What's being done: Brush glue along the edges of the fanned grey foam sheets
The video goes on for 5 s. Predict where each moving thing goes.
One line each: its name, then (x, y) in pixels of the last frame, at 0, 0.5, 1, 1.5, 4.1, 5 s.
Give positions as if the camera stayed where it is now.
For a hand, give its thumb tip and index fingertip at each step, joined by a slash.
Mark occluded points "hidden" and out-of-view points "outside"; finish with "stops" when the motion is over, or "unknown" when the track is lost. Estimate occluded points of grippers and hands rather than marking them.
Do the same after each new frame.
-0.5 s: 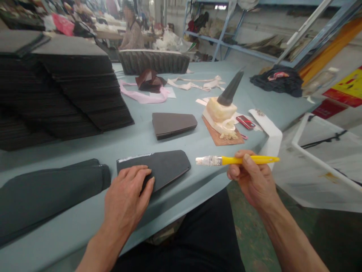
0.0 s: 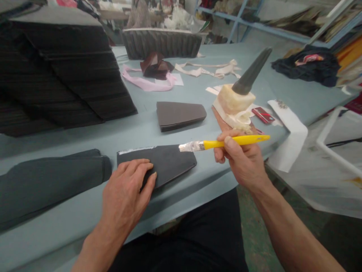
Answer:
yellow-handled glue brush: (224, 143) (190, 130) (178, 130) (179, 128) (228, 130) (157, 189)
left hand: (153, 173)/(153, 169) (154, 173)/(153, 168) (153, 174)/(154, 163) (155, 172)/(155, 159) unknown
right hand: (226, 138)/(217, 143) (182, 126)/(183, 133) (166, 128)/(171, 134) (165, 128)/(171, 133) (217, 129)/(216, 133) (143, 197)/(145, 198)

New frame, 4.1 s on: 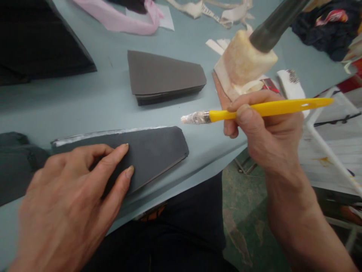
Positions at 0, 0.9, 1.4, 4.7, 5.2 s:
yellow-handled glue brush: (255, 110) hidden (61, 271) (235, 153) (228, 153)

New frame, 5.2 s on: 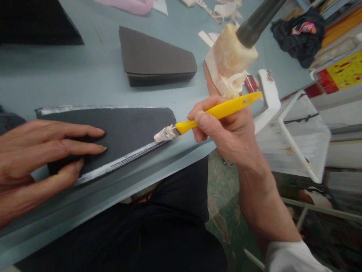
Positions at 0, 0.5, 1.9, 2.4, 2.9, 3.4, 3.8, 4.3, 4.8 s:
yellow-handled glue brush: (209, 116) (249, 113) (238, 128) (237, 131) (199, 143) (221, 128) (244, 129) (176, 158) (206, 144)
right hand: (191, 111)/(192, 123) (255, 105)/(236, 109) (238, 120)/(223, 125) (236, 123)/(222, 127) (188, 141)/(178, 148) (212, 120)/(203, 128) (230, 120)/(223, 128) (156, 159)/(152, 164) (194, 136)/(188, 142)

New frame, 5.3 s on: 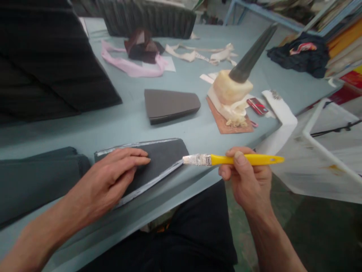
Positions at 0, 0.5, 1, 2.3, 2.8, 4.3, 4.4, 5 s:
yellow-handled glue brush: (233, 159) (241, 153) (243, 156) (272, 168) (291, 178) (327, 182) (333, 183) (309, 175)
tapered grey foam sheet: (171, 104) (171, 104) (178, 99) (118, 27) (109, 138) hidden (210, 210) (218, 119)
left hand: (136, 167)/(150, 164) (166, 116)/(160, 110) (169, 115)/(165, 110) (110, 62)/(103, 53) (80, 154)/(93, 147) unknown
right hand: (236, 150)/(223, 156) (247, 147)/(232, 152) (247, 148)/(234, 155) (274, 160)/(260, 162) (304, 170)/(273, 167) outside/(321, 174) outside/(324, 176) (337, 171)/(306, 171)

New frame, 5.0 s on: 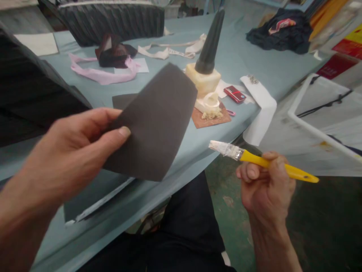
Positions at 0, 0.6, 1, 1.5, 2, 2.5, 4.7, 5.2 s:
yellow-handled glue brush: (262, 162) (222, 162) (180, 172) (121, 178) (122, 179) (45, 208) (146, 137) (158, 123)
tapered grey foam sheet: (155, 122) (71, 180) (99, 166) (109, 167) (109, 169) (104, 169) stops
left hand: (127, 133)/(125, 123) (43, 177)/(38, 173) (83, 154)/(87, 157) (90, 157)/(103, 154) (90, 164)/(101, 151) (81, 187)/(94, 183) unknown
right hand: (281, 156)/(263, 158) (226, 155)/(220, 158) (180, 163)/(178, 168) (107, 174)/(123, 173) (113, 172)/(122, 175) (37, 213)/(47, 215) (127, 144)/(149, 142) (143, 125)/(156, 129)

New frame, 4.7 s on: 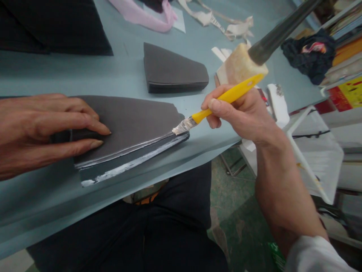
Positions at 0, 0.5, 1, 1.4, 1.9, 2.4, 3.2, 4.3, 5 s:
yellow-handled glue brush: (219, 103) (245, 90) (212, 72) (114, 36) (75, 56) (109, 62) (173, 73) (192, 93) (121, 89)
right hand: (205, 102)/(204, 111) (228, 86)/(223, 99) (195, 61)/(191, 78) unknown

